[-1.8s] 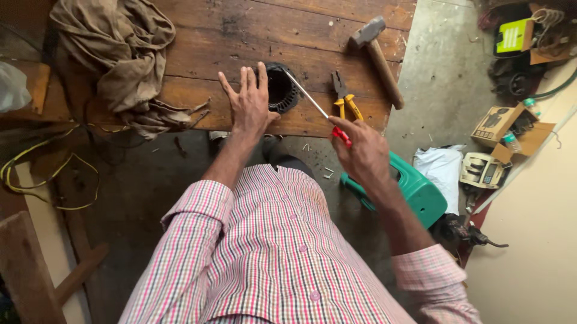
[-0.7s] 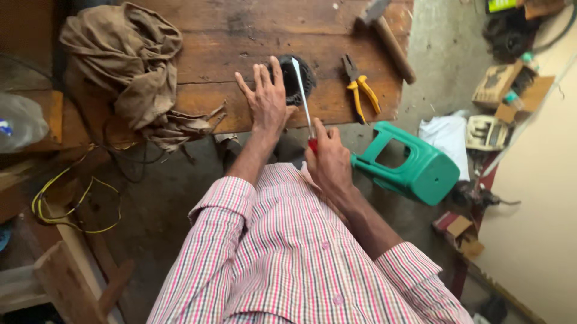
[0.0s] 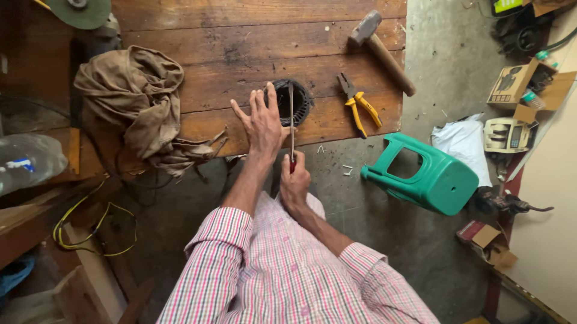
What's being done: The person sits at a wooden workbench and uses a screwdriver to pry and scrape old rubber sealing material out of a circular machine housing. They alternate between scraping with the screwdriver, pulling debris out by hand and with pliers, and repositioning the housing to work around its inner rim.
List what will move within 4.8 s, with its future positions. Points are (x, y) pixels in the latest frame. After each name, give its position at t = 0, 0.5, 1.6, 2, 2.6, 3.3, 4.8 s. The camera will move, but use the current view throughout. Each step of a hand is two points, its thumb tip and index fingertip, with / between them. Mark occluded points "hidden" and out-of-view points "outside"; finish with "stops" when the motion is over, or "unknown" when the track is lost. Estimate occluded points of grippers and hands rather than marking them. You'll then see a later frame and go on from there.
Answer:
red-handled screwdriver: (292, 137) (304, 131) (322, 107) (302, 101) (337, 107) (324, 124) (327, 140)
left hand: (294, 128)/(267, 81) (295, 126)/(267, 80) (295, 129)/(265, 78) (294, 124)/(263, 77) (298, 101)/(280, 68) (267, 81)/(241, 56) (290, 132)/(264, 81)
right hand: (284, 150)/(291, 148) (295, 152)/(293, 151) (303, 83)/(303, 86) (295, 124)/(293, 116) (326, 127)/(325, 120) (326, 144)/(320, 143) (335, 151)/(326, 152)

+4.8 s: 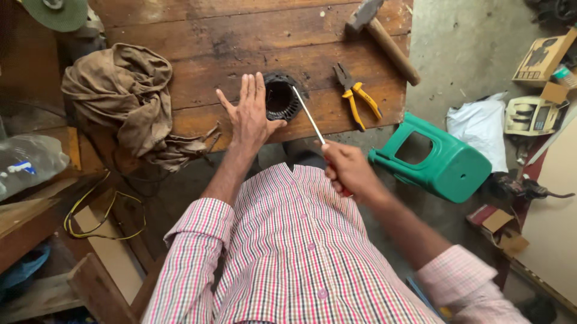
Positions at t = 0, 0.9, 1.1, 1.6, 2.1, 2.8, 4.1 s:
red-handled screwdriver: (320, 137) (346, 117) (341, 116) (305, 137) (310, 127) (304, 125) (295, 103)
right hand: (327, 149)/(319, 149) (348, 121)/(354, 138) (344, 118)/(351, 137) (303, 153)/(307, 147) (309, 148)/(313, 139) (297, 139)/(307, 137) (293, 91)/(291, 91)

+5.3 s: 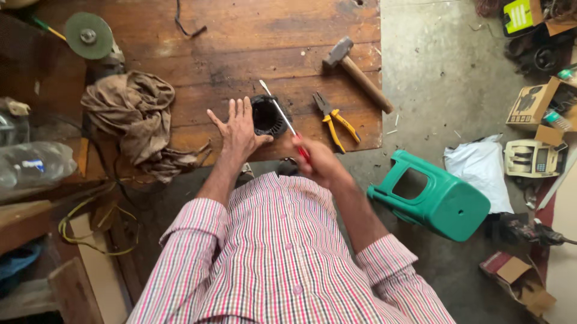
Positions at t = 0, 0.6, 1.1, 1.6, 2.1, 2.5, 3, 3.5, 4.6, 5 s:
red-handled screwdriver: (288, 123) hidden hidden (284, 128) (287, 102) (292, 112) (299, 125) (305, 136) (333, 146) (339, 146)
black circular slotted housing: (267, 116) (265, 119) (267, 117) (268, 115) (264, 112) (266, 115) (265, 106) (267, 115) (270, 112) (266, 103)
dark coiled scrap bundle: hidden hidden hidden hidden hidden hidden hidden hidden (260, 88) (224, 59)
left hand: (274, 139)/(244, 94) (271, 140)/(244, 99) (271, 140)/(245, 98) (272, 140)/(245, 97) (274, 138)/(244, 97) (276, 133)/(244, 94) (278, 118)/(239, 78) (271, 87)/(268, 81) (261, 83)/(264, 84) (223, 47)/(218, 57)
right hand: (296, 141)/(293, 149) (258, 92)/(265, 101) (261, 93)/(261, 90) (288, 157)/(292, 158) (291, 108)/(295, 105) (255, 82)/(258, 75) (268, 133)/(281, 116) (322, 159)/(323, 153) (347, 166)/(345, 165) (350, 164)/(353, 160)

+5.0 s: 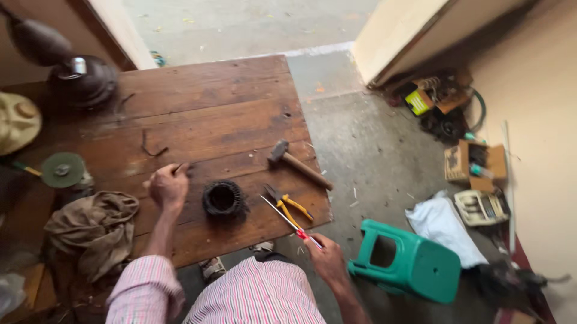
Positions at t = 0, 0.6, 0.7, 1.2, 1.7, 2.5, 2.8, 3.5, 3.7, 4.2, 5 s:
red-handled screwdriver: (294, 225) (290, 232) (292, 233) (255, 218) (253, 222) (243, 212) (241, 197) (250, 212) (244, 209) (247, 210) (232, 194)
black circular slotted housing: (223, 201) (223, 201) (223, 201) (224, 196) (225, 198) (231, 196) stops
left hand: (181, 160)/(178, 168) (155, 175)/(157, 185) (157, 174)/(158, 186) (237, 214)/(207, 184) (244, 212)/(208, 191) (247, 217)/(212, 186) (250, 211)/(213, 186) (249, 214)/(211, 188) (248, 215)/(210, 189) (248, 210)/(210, 186) (241, 207)/(212, 189)
right hand: (307, 240)/(310, 236) (306, 247)/(308, 246) (308, 250)/(309, 250) (273, 237)/(276, 232) (267, 245)/(272, 234) (247, 224)/(259, 231) (248, 207)/(262, 209) (257, 227)/(261, 215) (252, 227)/(249, 211) (253, 225)/(253, 211) (247, 214)/(244, 204)

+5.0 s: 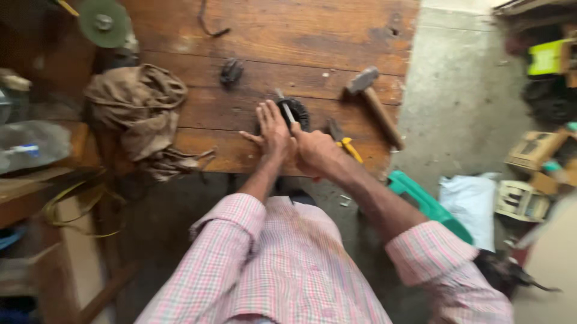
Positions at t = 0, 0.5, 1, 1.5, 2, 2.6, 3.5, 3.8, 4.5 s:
red-handled screwdriver: (292, 121) (301, 145) (316, 138) (312, 136) (302, 112) (350, 163) (349, 153) (350, 154) (335, 167)
left hand: (292, 132)/(267, 100) (301, 139)/(264, 100) (299, 143)/(269, 98) (305, 142)/(272, 99) (311, 128)/(270, 94) (286, 141)/(292, 86) (307, 139)/(282, 89) (301, 139)/(281, 91) (285, 149)/(286, 96)
right hand: (303, 152)/(300, 136) (305, 168)/(311, 163) (321, 155)/(325, 143) (316, 154)/(320, 137) (303, 125)/(314, 122) (358, 191)/(362, 184) (363, 171)/(367, 164) (363, 173)/(367, 165) (348, 186)/(351, 178)

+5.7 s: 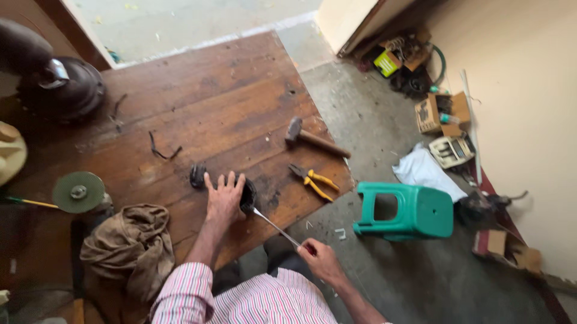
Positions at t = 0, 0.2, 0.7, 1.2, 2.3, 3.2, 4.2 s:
red-handled screwdriver: (286, 235) (284, 238) (282, 236) (282, 233) (280, 225) (281, 230) (270, 240)
right hand: (300, 248)/(304, 249) (297, 252)/(300, 253) (294, 252)/(298, 252) (294, 249)/(298, 246) (291, 239)/(294, 234) (291, 229)/(288, 235) (271, 244)/(269, 249)

